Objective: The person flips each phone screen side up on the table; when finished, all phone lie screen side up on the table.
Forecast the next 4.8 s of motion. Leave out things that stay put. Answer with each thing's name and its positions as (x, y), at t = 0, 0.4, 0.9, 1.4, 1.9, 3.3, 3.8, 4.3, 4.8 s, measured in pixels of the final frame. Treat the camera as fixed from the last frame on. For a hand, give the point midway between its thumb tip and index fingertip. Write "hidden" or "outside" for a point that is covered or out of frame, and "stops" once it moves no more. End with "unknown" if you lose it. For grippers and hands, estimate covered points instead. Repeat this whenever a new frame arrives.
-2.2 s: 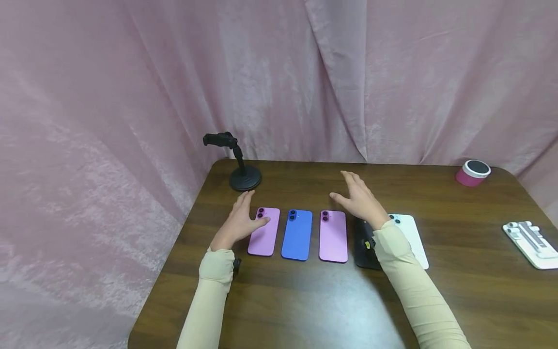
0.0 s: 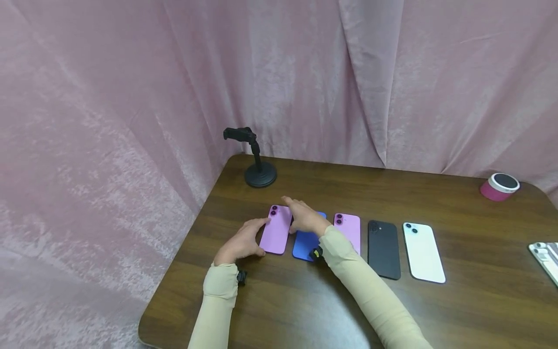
left hand: (265, 236) (265, 238) (264, 237) (265, 238) (276, 237) (273, 227) (268, 228) (265, 228) (262, 232)

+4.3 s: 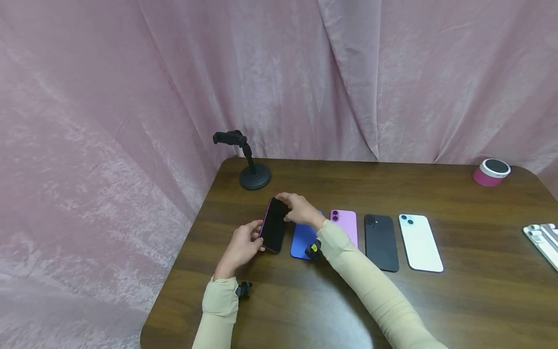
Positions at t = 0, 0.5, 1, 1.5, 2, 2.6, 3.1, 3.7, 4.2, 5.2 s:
left hand: (261, 230) (258, 234) (260, 233) (261, 232) (264, 233) (262, 230) (277, 225) (298, 230) (302, 235) (300, 240)
right hand: (278, 208) (275, 212) (275, 215) (276, 216) (275, 215) (274, 209) (284, 196) (305, 198) (308, 207) (309, 210)

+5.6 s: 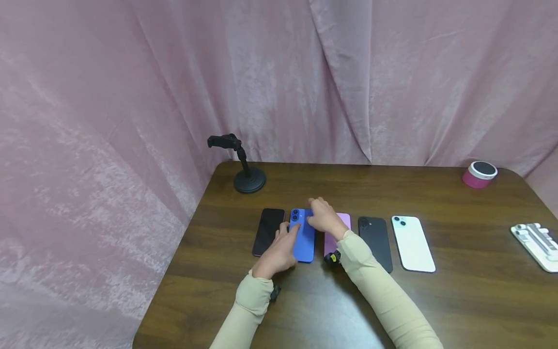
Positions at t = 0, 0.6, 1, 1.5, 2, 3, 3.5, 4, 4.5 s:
blue phone: (302, 236) (305, 233) (308, 231) (313, 231) (312, 230) (304, 231) (302, 232) stops
left hand: (295, 241) (299, 240) (308, 236) (315, 235) (313, 234) (303, 236) (301, 235) (294, 236) (290, 236)

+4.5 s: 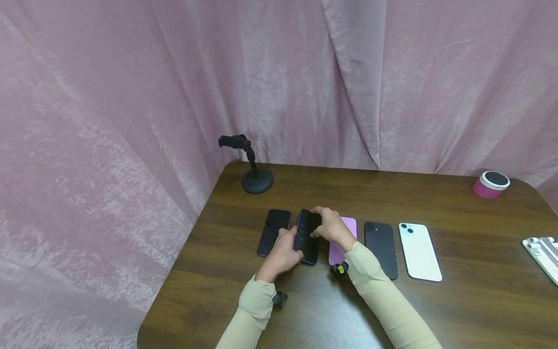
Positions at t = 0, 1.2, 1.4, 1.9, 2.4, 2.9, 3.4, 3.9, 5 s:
left hand: (296, 238) (297, 236) (297, 236) (301, 234) (313, 229) (329, 234) (337, 246) (337, 248) (336, 250)
right hand: (309, 222) (309, 223) (308, 223) (310, 216) (316, 205) (332, 205) (340, 215) (344, 221) (345, 217)

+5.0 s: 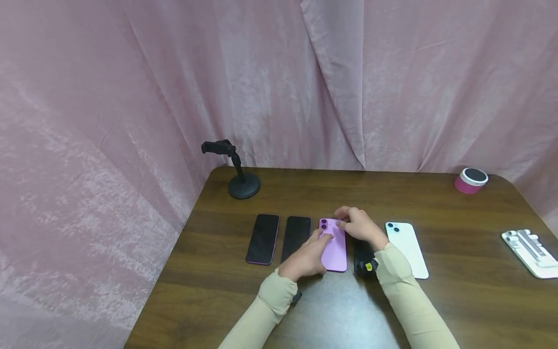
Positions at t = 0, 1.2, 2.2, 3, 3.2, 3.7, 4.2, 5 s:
left hand: (325, 253) (327, 252) (341, 248) (338, 243) (334, 243) (327, 244) (323, 251) (322, 244)
right hand: (333, 219) (338, 215) (342, 209) (334, 211) (332, 216) (328, 221) (326, 225) (329, 227)

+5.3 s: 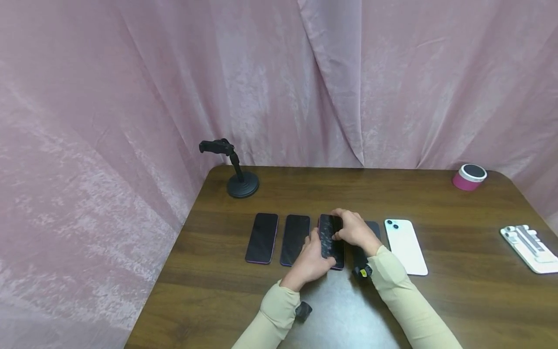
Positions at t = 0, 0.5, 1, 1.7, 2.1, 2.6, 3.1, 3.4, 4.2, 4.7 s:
left hand: (322, 242) (321, 242) (324, 240) (332, 230) (348, 235) (358, 239) (362, 247) (364, 251) stops
right hand: (329, 225) (330, 225) (331, 217) (336, 204) (354, 204) (362, 209) (365, 218) (364, 221) stops

